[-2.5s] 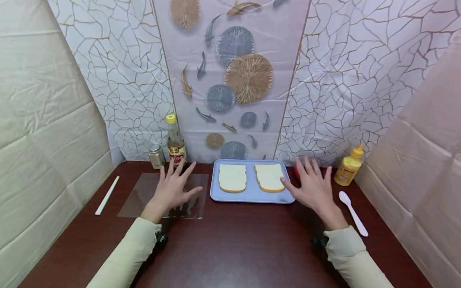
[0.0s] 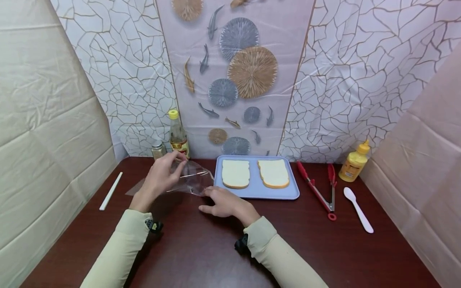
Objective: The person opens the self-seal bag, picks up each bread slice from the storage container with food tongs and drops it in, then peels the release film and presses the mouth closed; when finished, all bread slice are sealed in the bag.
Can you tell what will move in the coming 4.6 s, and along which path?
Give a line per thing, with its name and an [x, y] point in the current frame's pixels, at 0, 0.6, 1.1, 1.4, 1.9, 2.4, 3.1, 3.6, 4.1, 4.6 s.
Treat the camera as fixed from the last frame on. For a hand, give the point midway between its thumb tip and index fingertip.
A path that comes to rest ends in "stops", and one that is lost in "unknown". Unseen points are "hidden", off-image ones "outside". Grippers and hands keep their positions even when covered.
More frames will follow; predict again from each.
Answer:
red-tipped metal food tongs: [323, 189] [323, 189] [323, 189] [323, 189] [323, 189] [325, 189] [326, 185] [297, 187] [292, 188] [292, 191]
left hand: [192, 164] [195, 178] [196, 177] [196, 177] stops
right hand: [205, 200] [205, 196] [252, 182] [295, 179] [330, 184] [329, 195] [328, 188] [303, 190] [298, 193] [296, 198]

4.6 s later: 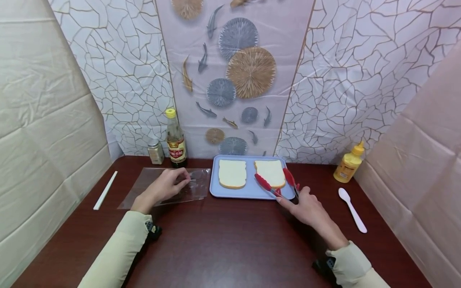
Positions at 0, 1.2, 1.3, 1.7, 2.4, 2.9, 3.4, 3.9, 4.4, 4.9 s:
clear plastic self-seal bag: [167, 186] [168, 185] [168, 185] [168, 185] [168, 185] [168, 183] [167, 186] [164, 180] stops
red-tipped metal food tongs: [289, 191] [292, 185] [292, 185] [290, 181] [258, 186] [243, 186] [244, 188] [231, 189] [225, 186] [217, 187]
white bread slice: [270, 174] [269, 172] [268, 170] [265, 166] [225, 180] [211, 182] [210, 184] [197, 187] [194, 182] [189, 184]
left hand: [194, 180] [194, 177] [194, 176] [194, 176] [193, 175] [192, 174] [193, 172] stops
right hand: [293, 198] [296, 195] [297, 194] [294, 187] [262, 188] [249, 187] [248, 189] [236, 189] [230, 186] [221, 187]

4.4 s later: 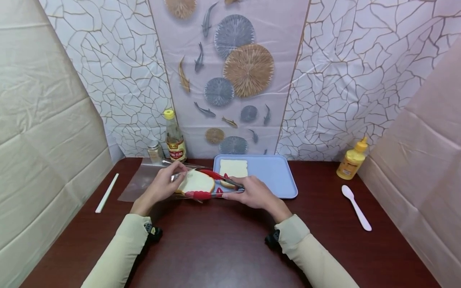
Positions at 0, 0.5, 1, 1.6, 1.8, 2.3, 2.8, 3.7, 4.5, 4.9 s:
clear plastic self-seal bag: [164, 182] [165, 179] [168, 182] [168, 182] [169, 183] [171, 185] [170, 183] [171, 183] [172, 183] [171, 188]
red-tipped metal food tongs: [225, 186] [217, 188] [214, 185] [215, 184] [213, 186] [215, 188] [212, 187] [214, 189] [212, 188] [217, 187]
white bread slice: [194, 183] [189, 185] [187, 182] [187, 182] [184, 183] [188, 186] [185, 185] [187, 186] [185, 188] [183, 188]
left hand: [191, 172] [192, 170] [193, 172] [195, 174] [197, 175] [198, 179] [199, 177] [200, 173] [201, 179] [197, 179]
right hand: [230, 186] [221, 188] [220, 185] [219, 186] [218, 187] [218, 192] [216, 190] [218, 188] [217, 187] [222, 187]

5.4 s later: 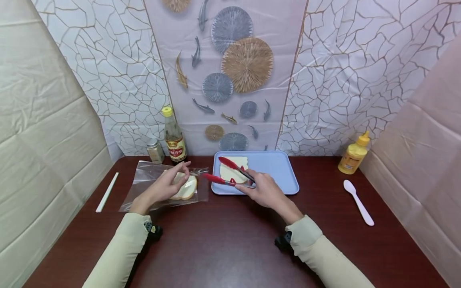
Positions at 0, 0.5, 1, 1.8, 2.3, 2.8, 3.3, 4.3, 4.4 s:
red-tipped metal food tongs: [238, 177] [250, 179] [273, 181] [266, 174] [266, 173] [262, 177] [255, 183] [245, 190] [243, 191]
white bread slice: [234, 170] [234, 170] [244, 168] [245, 165] [241, 163] [232, 169] [222, 178] [212, 189] [210, 190]
right hand: [243, 180] [256, 183] [278, 185] [270, 179] [271, 175] [268, 177] [261, 184] [251, 190] [249, 191]

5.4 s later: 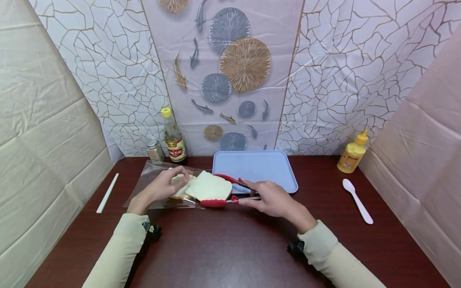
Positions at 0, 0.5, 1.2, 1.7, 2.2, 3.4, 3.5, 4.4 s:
red-tipped metal food tongs: [240, 192] [240, 188] [239, 190] [238, 190] [236, 193] [232, 187] stops
white bread slice: [180, 187] [180, 187] [181, 188] [180, 190] [179, 192] [174, 191] [174, 192] [174, 194]
white bread slice: [209, 187] [207, 183] [208, 186] [206, 188] [203, 192] [199, 186] [198, 187] [196, 188]
right hand: [244, 191] [245, 189] [245, 190] [244, 191] [243, 192] [239, 187] stops

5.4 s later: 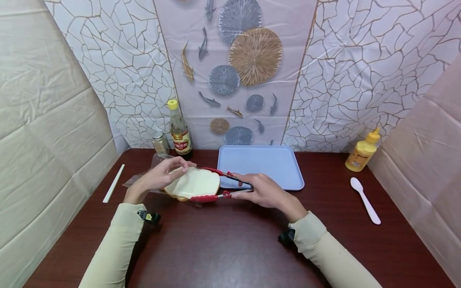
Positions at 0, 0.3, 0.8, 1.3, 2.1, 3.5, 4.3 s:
red-tipped metal food tongs: [229, 186] [229, 183] [229, 185] [229, 182] [226, 185] [210, 183] [258, 176]
white bread slice: [197, 182] [198, 179] [199, 181] [198, 177] [196, 180] [184, 178] [183, 174]
right hand: [236, 185] [236, 183] [235, 185] [236, 183] [232, 186] [216, 186] [263, 177]

